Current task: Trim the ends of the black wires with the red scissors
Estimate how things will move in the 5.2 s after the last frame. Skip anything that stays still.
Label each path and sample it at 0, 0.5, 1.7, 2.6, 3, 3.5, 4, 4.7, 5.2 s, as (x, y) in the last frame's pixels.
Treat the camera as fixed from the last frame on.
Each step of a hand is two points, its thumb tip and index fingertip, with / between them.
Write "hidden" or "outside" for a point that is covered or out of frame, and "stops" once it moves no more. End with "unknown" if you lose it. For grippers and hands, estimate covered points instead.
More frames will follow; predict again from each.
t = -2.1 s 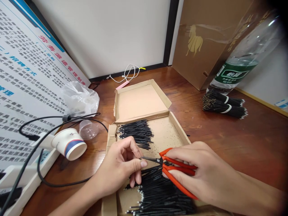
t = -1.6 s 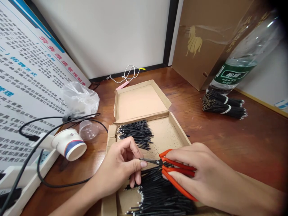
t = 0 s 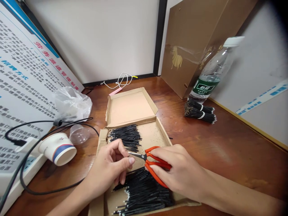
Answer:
red-handled scissors: (150, 160) (155, 148) (155, 150) (155, 164) stops
left hand: (138, 157)/(124, 157) (130, 151)/(134, 154) (139, 170)/(139, 174) (136, 160)/(134, 165) (135, 161)/(131, 165) (134, 162)/(130, 166) (133, 161)/(131, 166) (132, 160)/(133, 165) (132, 159)/(136, 163)
right hand: (152, 162)/(153, 169) (150, 151)/(157, 160) (153, 152)/(160, 161) (154, 167)/(159, 175) (153, 169)/(158, 177) (154, 169)/(166, 181) (153, 169)/(161, 179) (154, 168)/(164, 179) (153, 167)/(160, 177)

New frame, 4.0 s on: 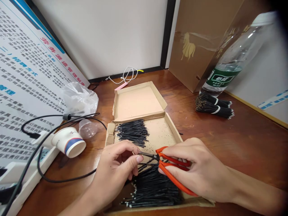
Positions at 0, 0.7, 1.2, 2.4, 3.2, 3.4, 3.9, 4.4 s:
red-handled scissors: (164, 160) (164, 159) (164, 159) (163, 157) (164, 146) (163, 147) (164, 148) (164, 149)
left hand: (142, 155)/(140, 159) (141, 154)/(142, 158) (140, 153)/(144, 157) (139, 151)/(145, 160) (136, 141)/(140, 143) (137, 145)/(141, 145) (139, 160)/(139, 169) (138, 152)/(144, 152)
right hand: (163, 164)/(171, 173) (163, 162)/(175, 174) (163, 162)/(170, 172) (161, 160)/(169, 170) (159, 150)/(164, 159) (159, 151)/(164, 159) (159, 151)/(168, 161) (160, 155)/(165, 163)

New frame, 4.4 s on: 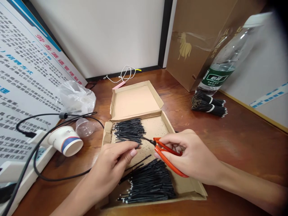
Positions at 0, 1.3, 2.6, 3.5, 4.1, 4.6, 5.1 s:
red-handled scissors: (160, 147) (159, 158) stops
short black wire: (136, 148) (131, 152) stops
left hand: (135, 150)/(140, 150) (136, 154)/(134, 157) (134, 152)/(136, 158) (135, 153)/(138, 157) (135, 153)/(139, 157) (135, 152)/(138, 156) (135, 153)/(138, 156)
right hand: (156, 153)/(160, 160) (158, 161)/(170, 172) (159, 160)/(166, 171) (158, 159)/(167, 170) (157, 162)/(166, 170) (159, 162)/(163, 170) (158, 160)/(162, 168)

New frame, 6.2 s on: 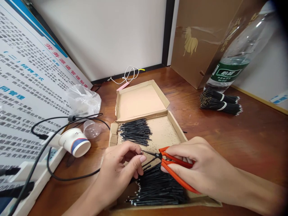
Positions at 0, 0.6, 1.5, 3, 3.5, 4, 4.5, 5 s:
red-handled scissors: (166, 160) (167, 161) (167, 159) (167, 148) (168, 144) stops
short black wire: (147, 164) (147, 164) (147, 164) (147, 164) (147, 164) (147, 164) (147, 149) (145, 151)
left hand: (143, 155)/(142, 158) (144, 156)/(141, 160) (142, 154)/(142, 159) (142, 152)/(147, 156) (139, 148)/(144, 150) (148, 157)/(150, 160) (140, 149)/(142, 157) (139, 149)/(141, 156)
right hand: (165, 163)/(175, 175) (167, 163)/(169, 170) (163, 163)/(168, 170) (163, 150)/(175, 162) (163, 146)/(172, 157) (165, 146)/(171, 155) (165, 146)/(176, 157) (167, 150)/(175, 158)

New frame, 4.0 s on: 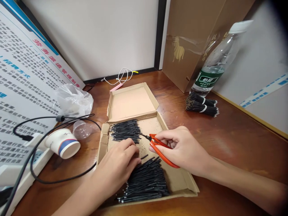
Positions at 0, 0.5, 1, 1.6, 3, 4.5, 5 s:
red-handled scissors: (155, 143) (154, 142) (155, 144) (154, 152) stops
short black wire: (143, 158) (135, 149) (134, 151) (129, 147) (128, 147) stops
left hand: (137, 157)/(138, 159) (130, 149)/(131, 157) (129, 148)/(131, 156) (131, 149)/(133, 156) (132, 147)/(132, 153) (132, 147)/(135, 156) (131, 147)/(134, 153)
right hand: (152, 145)/(157, 153) (152, 145)/(161, 155) (153, 149)/(160, 156) (153, 156)/(161, 163) (150, 156)/(162, 164) (151, 157)/(161, 164) (152, 156)/(158, 163)

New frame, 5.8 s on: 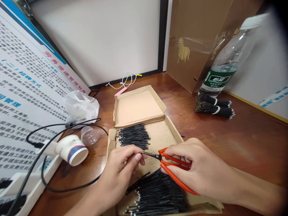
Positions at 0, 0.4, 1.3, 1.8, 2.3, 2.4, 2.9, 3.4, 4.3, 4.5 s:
right hand: (164, 162)/(172, 173) (165, 161)/(176, 174) (164, 162)/(174, 172) (164, 163)/(178, 173) (165, 161)/(177, 172) (164, 160)/(175, 171) (165, 166)/(174, 174) (164, 164)/(178, 177) (166, 164)/(180, 175) (167, 162)/(185, 176)

